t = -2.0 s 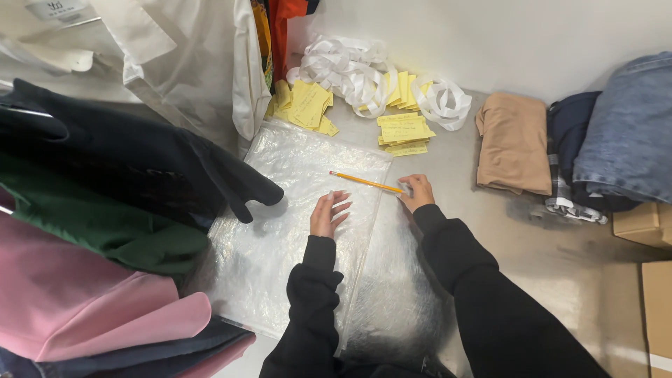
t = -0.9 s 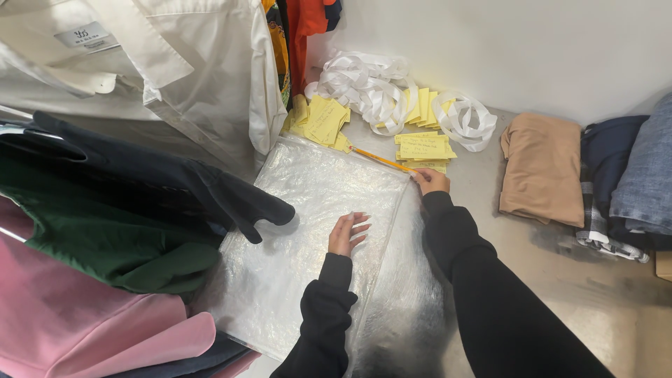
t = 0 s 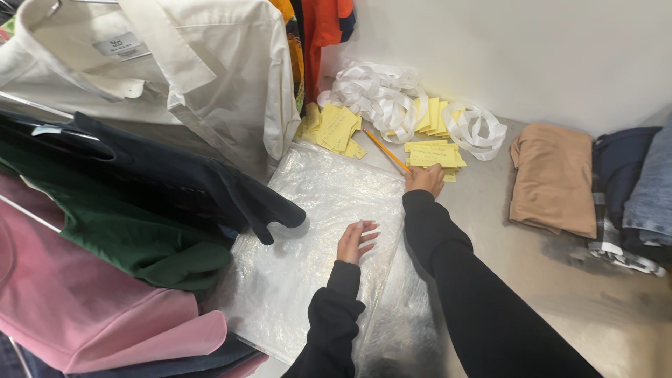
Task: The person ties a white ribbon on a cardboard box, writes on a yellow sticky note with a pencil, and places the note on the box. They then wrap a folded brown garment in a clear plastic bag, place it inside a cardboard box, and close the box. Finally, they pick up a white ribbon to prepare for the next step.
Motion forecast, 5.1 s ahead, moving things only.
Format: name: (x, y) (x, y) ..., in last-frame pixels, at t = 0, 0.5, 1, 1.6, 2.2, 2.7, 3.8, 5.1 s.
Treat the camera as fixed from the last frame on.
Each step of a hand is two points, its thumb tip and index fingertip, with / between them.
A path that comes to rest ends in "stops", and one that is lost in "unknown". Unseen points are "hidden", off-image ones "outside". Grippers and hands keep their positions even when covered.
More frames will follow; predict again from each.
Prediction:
clear plastic bag: (315, 250) (315, 250) (315, 250) (307, 247) (331, 269) (443, 317) outside (428, 363)
left hand: (361, 222)/(370, 222) (367, 224)/(372, 224) (383, 251)/(370, 244) (374, 242)/(369, 240) (381, 254)/(378, 261) (478, 320)/(452, 317) (507, 343)/(510, 348) (512, 320)/(495, 321)
right hand: (408, 174)/(410, 170) (431, 201)/(435, 202) (439, 244)/(445, 241) (436, 255)/(438, 252) (463, 252)/(439, 246) (526, 335)/(514, 305) (505, 339)/(509, 336) (512, 318)/(490, 309)

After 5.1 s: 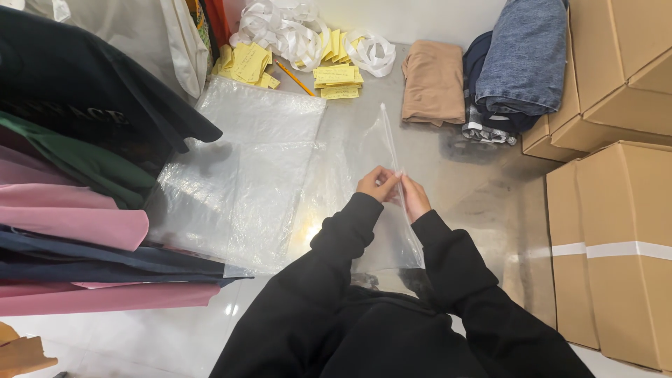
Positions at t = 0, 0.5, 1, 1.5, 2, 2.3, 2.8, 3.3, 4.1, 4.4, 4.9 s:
clear plastic bag: (331, 200) (340, 183) (358, 172) (353, 167) (362, 180) (370, 179) (372, 185) (361, 188) (346, 176) (345, 175) (354, 173)
folded brown garment: (434, 83) (434, 83) (434, 83) (438, 74) (462, 145) (466, 153) (462, 154) (458, 170) (455, 183) (446, 181) (420, 171)
left hand: (402, 173)/(392, 181) (349, 151)/(351, 156) (377, 154)/(375, 159) (382, 149)/(381, 153) (412, 165)/(409, 171) (406, 162)/(404, 171) (404, 168)/(399, 175) (406, 176)/(399, 184) (402, 178)/(396, 182) (390, 172)/(384, 179) (409, 180)/(398, 183)
right hand: (399, 169)/(387, 171) (416, 162)/(417, 152) (438, 99)/(428, 119) (436, 77)/(430, 93) (475, 155)/(467, 169) (484, 166)/(512, 171) (463, 141)/(478, 138) (454, 170)/(457, 150) (476, 179)/(470, 173) (451, 181)/(448, 168) (417, 156)/(420, 156)

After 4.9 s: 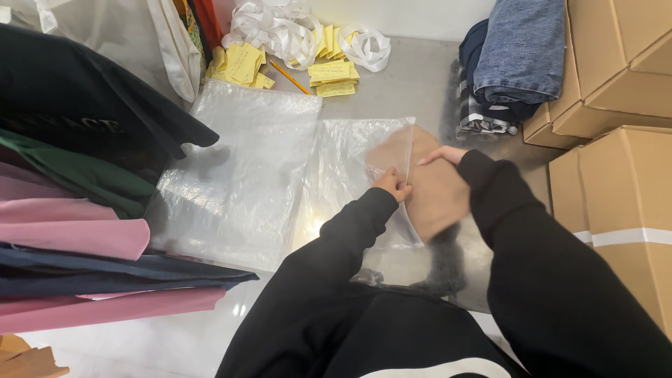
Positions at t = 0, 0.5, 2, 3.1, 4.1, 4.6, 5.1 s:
clear plastic bag: (352, 184) (345, 177) (332, 182) (340, 174) (392, 157) (384, 157) (386, 163)
folded brown garment: (419, 182) (402, 183) (349, 175) (352, 167) (390, 183) (379, 186) (382, 191)
left hand: (409, 189)/(398, 193) (390, 212)/(380, 216) (389, 205)/(381, 211) (369, 191)/(366, 186) (366, 206)/(366, 183) (398, 235)/(405, 223) (395, 235)/(408, 213)
right hand: (415, 168)/(418, 165) (410, 183)/(413, 188) (374, 186)/(379, 178) (359, 122)/(370, 121) (442, 210)/(443, 211) (431, 196)/(435, 201) (433, 214)/(439, 219)

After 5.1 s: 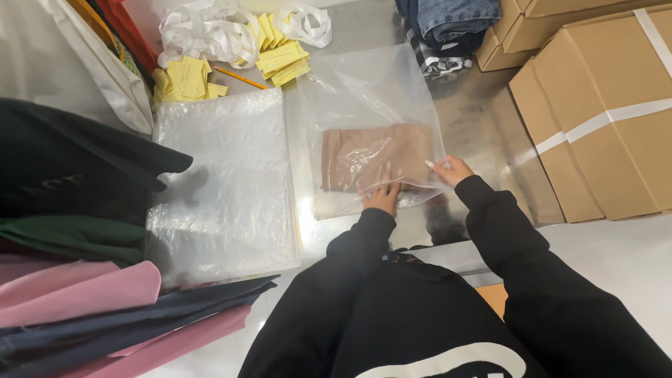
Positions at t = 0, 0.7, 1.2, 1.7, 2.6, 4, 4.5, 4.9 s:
clear plastic bag: (370, 131) (386, 122) (385, 135) (370, 151) (378, 133) (362, 143) (364, 145) (370, 145)
folded brown garment: (376, 159) (382, 111) (385, 124) (368, 149) (372, 80) (357, 89) (365, 96) (373, 100)
left hand: (401, 196)/(406, 171) (401, 145)/(406, 123) (351, 165)/(337, 146) (382, 174)/(384, 153) (331, 102)/(348, 88) (426, 218)/(428, 222) (409, 196)/(423, 209) (448, 201)/(451, 216)
right hand: (429, 165)/(435, 168) (445, 150)/(447, 152) (431, 141)/(435, 139) (412, 148)/(425, 147) (415, 151)/(426, 151) (440, 204)/(446, 214) (439, 203)/(449, 215) (445, 204)/(453, 215)

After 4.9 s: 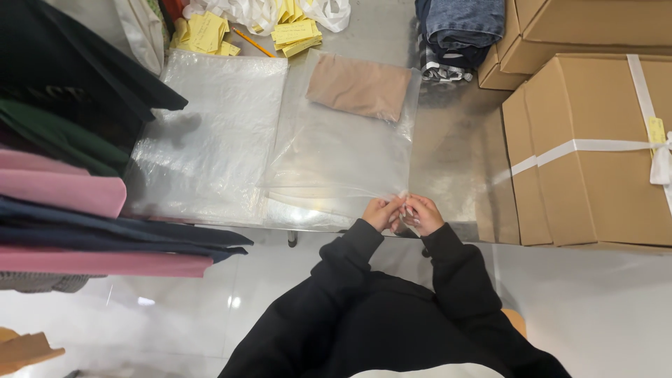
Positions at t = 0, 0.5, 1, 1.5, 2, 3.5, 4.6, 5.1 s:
clear plastic bag: (344, 128) (357, 143) (369, 157) (366, 158) (361, 161) (365, 100) (360, 111) (360, 104)
folded brown garment: (358, 87) (364, 97) (370, 110) (363, 104) (362, 108) (365, 97) (363, 115) (363, 104)
left hand: (404, 197)/(404, 212) (354, 203)/(353, 195) (282, 214)/(294, 221) (304, 178)/(299, 183) (303, 152)/(304, 166) (299, 115)/(298, 123) (311, 107)/(305, 94) (356, 96)/(356, 76)
right hand: (402, 201)/(407, 212) (423, 211)/(434, 223) (464, 208)/(473, 222) (426, 164)/(425, 168) (427, 149)/(420, 158) (430, 131)/(429, 132) (407, 107)/(422, 94) (362, 96)/(363, 74)

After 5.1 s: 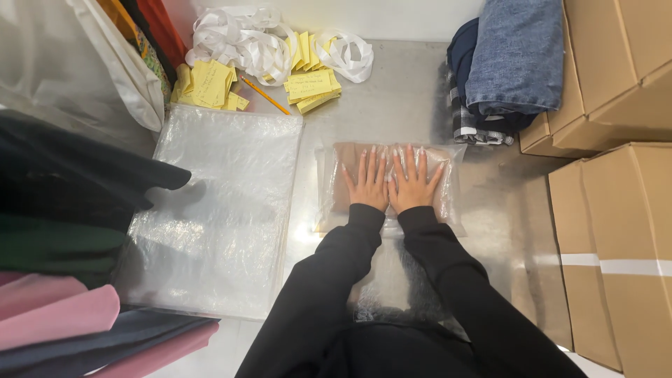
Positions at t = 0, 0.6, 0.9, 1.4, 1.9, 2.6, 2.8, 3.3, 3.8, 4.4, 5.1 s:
clear plastic bag: (390, 187) (390, 187) (390, 187) (388, 190) (388, 194) (387, 192) (387, 191) (386, 191) (389, 192) (388, 194) (323, 193)
folded brown garment: (391, 177) (391, 178) (391, 180) (388, 182) (387, 186) (386, 185) (386, 185) (385, 185) (387, 185) (388, 187) (321, 187)
left hand: (385, 177)/(385, 154) (385, 178)/(384, 156) (385, 180)/(384, 157) (361, 180)/(344, 160) (338, 180)/(325, 167) (321, 182)/(315, 188) (320, 186)/(314, 192) (317, 194)/(313, 205) (331, 199)/(318, 183) (337, 200)/(320, 183) (251, 195)/(249, 202)
right hand: (392, 177)/(394, 153) (391, 178)/(392, 154) (391, 180)/(393, 157) (400, 183)/(424, 158) (425, 183)/(446, 167) (450, 185)/(458, 185) (452, 184)/(458, 185) (452, 187)/(456, 195) (448, 193)/(464, 180) (434, 193)/(451, 179) (387, 169)/(391, 168)

